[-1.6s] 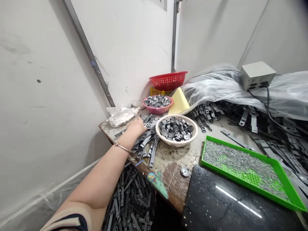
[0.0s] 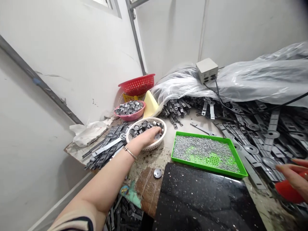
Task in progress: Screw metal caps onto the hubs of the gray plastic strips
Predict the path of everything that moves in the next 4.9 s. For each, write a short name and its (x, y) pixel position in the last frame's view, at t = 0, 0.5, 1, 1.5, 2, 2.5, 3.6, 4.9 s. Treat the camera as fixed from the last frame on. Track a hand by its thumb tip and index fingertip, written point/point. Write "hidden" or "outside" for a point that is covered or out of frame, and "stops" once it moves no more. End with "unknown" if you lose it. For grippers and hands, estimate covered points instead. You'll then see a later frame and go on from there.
round metal cap: (157, 173) (157, 173) (157, 173) (157, 173) (157, 173) (157, 173) (181, 158) (207, 175)
round metal cap: hidden hidden (182, 158) (197, 181) (205, 186) stops
round metal cap: hidden hidden (175, 158) (193, 184) (191, 195) hidden hidden hidden
round metal cap: hidden hidden (185, 162) (202, 188) (208, 215) outside stops
left hand: (163, 137)/(163, 133) (162, 132)/(161, 129) (182, 161)/(182, 158) (204, 192)/(203, 188) (199, 204)/(201, 191) (208, 210)/(203, 186) outside/(209, 190) outside/(214, 194)

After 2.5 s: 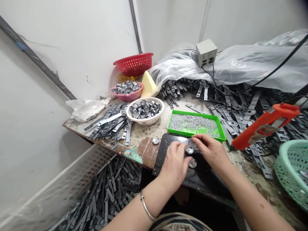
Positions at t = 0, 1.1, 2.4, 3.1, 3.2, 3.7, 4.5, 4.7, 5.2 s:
orange electric screwdriver: (265, 126) (265, 126) (265, 126) (265, 126) (265, 126) (254, 121) (249, 108) (251, 116) (251, 116)
round metal cap: (156, 141) (174, 127) (194, 141) stops
left hand: (192, 160)/(190, 146) (208, 173)/(194, 149) (201, 175)/(198, 152) (202, 176)/(196, 150) (201, 176)/(196, 149) (201, 174)/(196, 149) (199, 172)/(196, 149) (200, 172)/(196, 149) (200, 175)/(196, 149)
right hand: (192, 140)/(191, 140) (173, 132)/(173, 125) (262, 121)/(265, 126) (240, 105)/(240, 105) (245, 109)/(243, 109) (236, 129)/(235, 131) (232, 113)/(235, 116) (272, 109)/(256, 116) (235, 124)/(237, 124)

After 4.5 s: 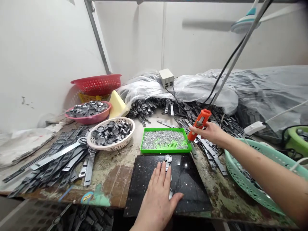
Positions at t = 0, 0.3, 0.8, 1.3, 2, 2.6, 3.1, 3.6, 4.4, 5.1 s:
orange electric screwdriver: (199, 125) (202, 131) stops
gray plastic strip: hidden hidden hidden (222, 123) (188, 162) (172, 160) (172, 155) (171, 160) (167, 161) (167, 161)
gray plastic strip: hidden hidden hidden (214, 142) (166, 184) (131, 173) (134, 165) (141, 163) (161, 170) (166, 179)
left hand: (177, 193)/(171, 169) (178, 194)/(171, 168) (179, 197)/(171, 169) (177, 191)/(171, 167) (169, 193)/(171, 183) (136, 175)/(135, 165) (136, 168)/(140, 161) (139, 174)/(143, 166) (149, 188)/(154, 176) (159, 178)/(159, 174)
right hand: (191, 129)/(194, 130) (214, 123)/(208, 128) (197, 135)/(199, 135) (215, 129)/(216, 132) (190, 177)/(181, 172) (181, 164)/(175, 159) (179, 163)/(174, 152) (178, 163)/(171, 159) (177, 168)/(177, 149) (179, 185)/(174, 182)

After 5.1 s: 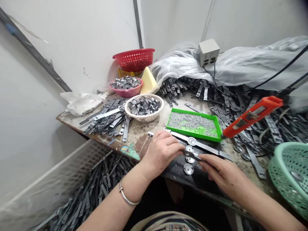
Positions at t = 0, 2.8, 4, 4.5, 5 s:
left hand: (184, 150)/(185, 147) (172, 161)/(176, 155) (177, 161)/(181, 152) (175, 160)/(179, 152) (174, 164)/(178, 158)
right hand: (202, 163)/(197, 159) (243, 193)/(234, 171) (238, 126)/(237, 128) (242, 111)/(240, 118) (279, 191)/(266, 171)

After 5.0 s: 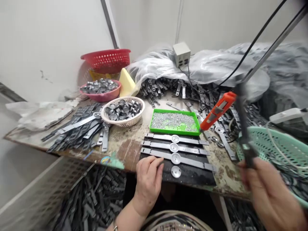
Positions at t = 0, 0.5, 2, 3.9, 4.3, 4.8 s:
gray plastic strip: (248, 151) (176, 174) stops
left hand: (159, 167)/(162, 161) (165, 185)/(169, 176) (189, 162)/(174, 143) (185, 167)/(166, 144) stops
right hand: (243, 172)/(233, 157) (198, 180)/(184, 175) unknown

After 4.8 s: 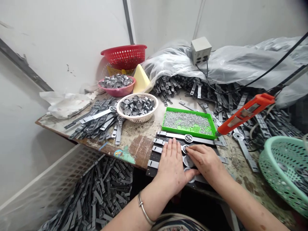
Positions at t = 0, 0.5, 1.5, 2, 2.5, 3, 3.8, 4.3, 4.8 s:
spoked metal cap: hidden hidden hidden hidden (240, 149) (233, 148) (217, 161) (189, 161) (189, 161)
spoked metal cap: hidden hidden hidden hidden (242, 151) (228, 155) (231, 151) stops
left hand: (199, 171)/(179, 144) (196, 167)/(178, 142) (194, 167)/(178, 142) (196, 168)/(178, 143) (195, 167)/(178, 142) (195, 168)/(178, 142) (199, 171)/(180, 143) (198, 170)/(180, 144) (200, 171)/(179, 143)
right hand: (190, 154)/(186, 152) (282, 165)/(279, 160) (258, 158)/(259, 155) unknown

